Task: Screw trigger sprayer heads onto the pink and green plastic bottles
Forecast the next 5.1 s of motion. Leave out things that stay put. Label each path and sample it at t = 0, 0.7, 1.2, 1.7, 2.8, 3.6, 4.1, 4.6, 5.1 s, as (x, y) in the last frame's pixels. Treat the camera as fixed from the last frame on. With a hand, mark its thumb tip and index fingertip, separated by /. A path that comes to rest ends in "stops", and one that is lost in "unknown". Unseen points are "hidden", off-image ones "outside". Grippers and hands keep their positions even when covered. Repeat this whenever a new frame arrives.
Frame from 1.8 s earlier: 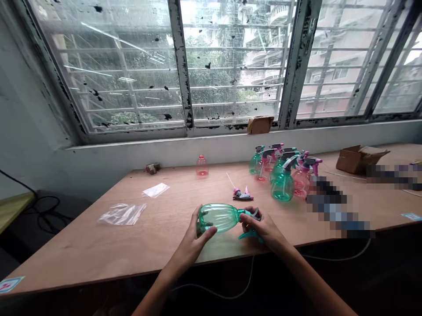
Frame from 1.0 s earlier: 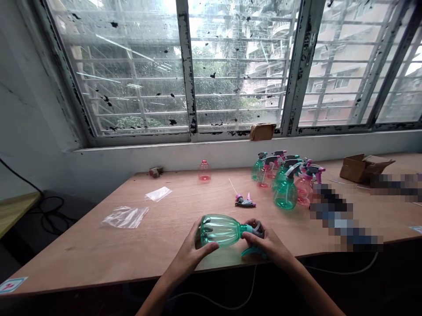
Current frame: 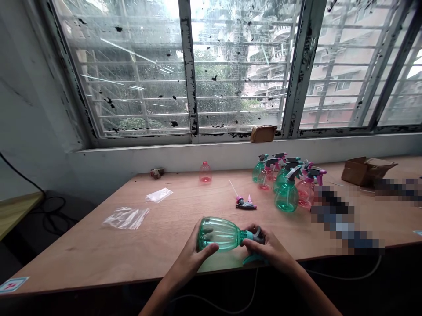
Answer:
left hand: (217, 243)/(204, 213) (218, 249)/(204, 211) (218, 249)/(203, 211) (219, 253)/(205, 213) (219, 255)/(205, 213) (219, 251)/(207, 213) (217, 249)/(206, 214) (217, 253)/(207, 214) (217, 254)/(206, 214)

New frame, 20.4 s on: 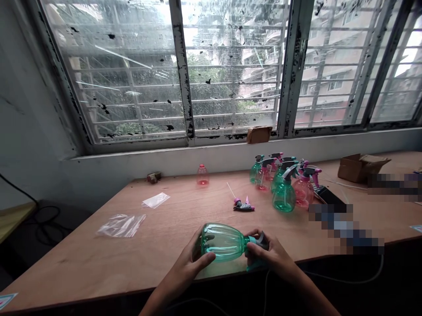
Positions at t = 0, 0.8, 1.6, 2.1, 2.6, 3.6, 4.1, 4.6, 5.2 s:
green spray bottle with teal trigger: (226, 242) (225, 240) (225, 238) (226, 238) (227, 240) (218, 256) (229, 249) (261, 205) (257, 188)
left hand: (213, 251)/(210, 223) (213, 254)/(207, 221) (212, 251)/(208, 221) (211, 252)/(207, 221) (211, 257)/(207, 220) (213, 274)/(203, 231) (233, 283)/(222, 234) (236, 288)/(231, 246) (237, 237)/(228, 229)
right hand: (248, 244)/(246, 240) (248, 244)/(246, 241) (247, 244)/(247, 242) (248, 243)/(247, 240) (252, 239)/(246, 238) (269, 230)/(248, 250) (233, 268)/(238, 230) (260, 209)/(270, 192) (252, 190)/(264, 183)

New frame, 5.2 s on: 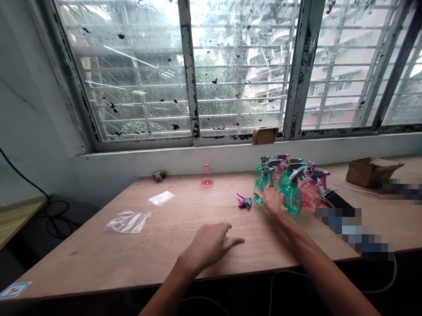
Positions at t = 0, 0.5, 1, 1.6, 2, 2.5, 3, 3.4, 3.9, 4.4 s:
pink plastic bottle: (207, 176) (211, 171) (210, 187) (220, 227) (222, 228) (220, 233) (220, 230) (224, 232) stops
pink and grey trigger sprayer head: (245, 202) (245, 202) (246, 200) (250, 221) (252, 217) (269, 206) (264, 210) (256, 230) (258, 232) (258, 234)
left hand: (243, 234)/(233, 227) (217, 167)/(214, 163) (211, 180)/(208, 176) (231, 240)/(213, 217) (224, 252)/(211, 216) (205, 231)/(207, 217) (203, 226)/(205, 216) (204, 225)/(211, 218) (216, 241)/(211, 215) (224, 255)/(212, 215)
right hand: (257, 189)/(270, 182) (256, 199)/(260, 196) (251, 209)/(237, 200) (256, 228)/(250, 216) (259, 226)/(253, 218) (272, 214)/(272, 205) (264, 220)/(264, 210) (252, 236)/(253, 225) (251, 231)/(251, 229) (249, 236)/(249, 233)

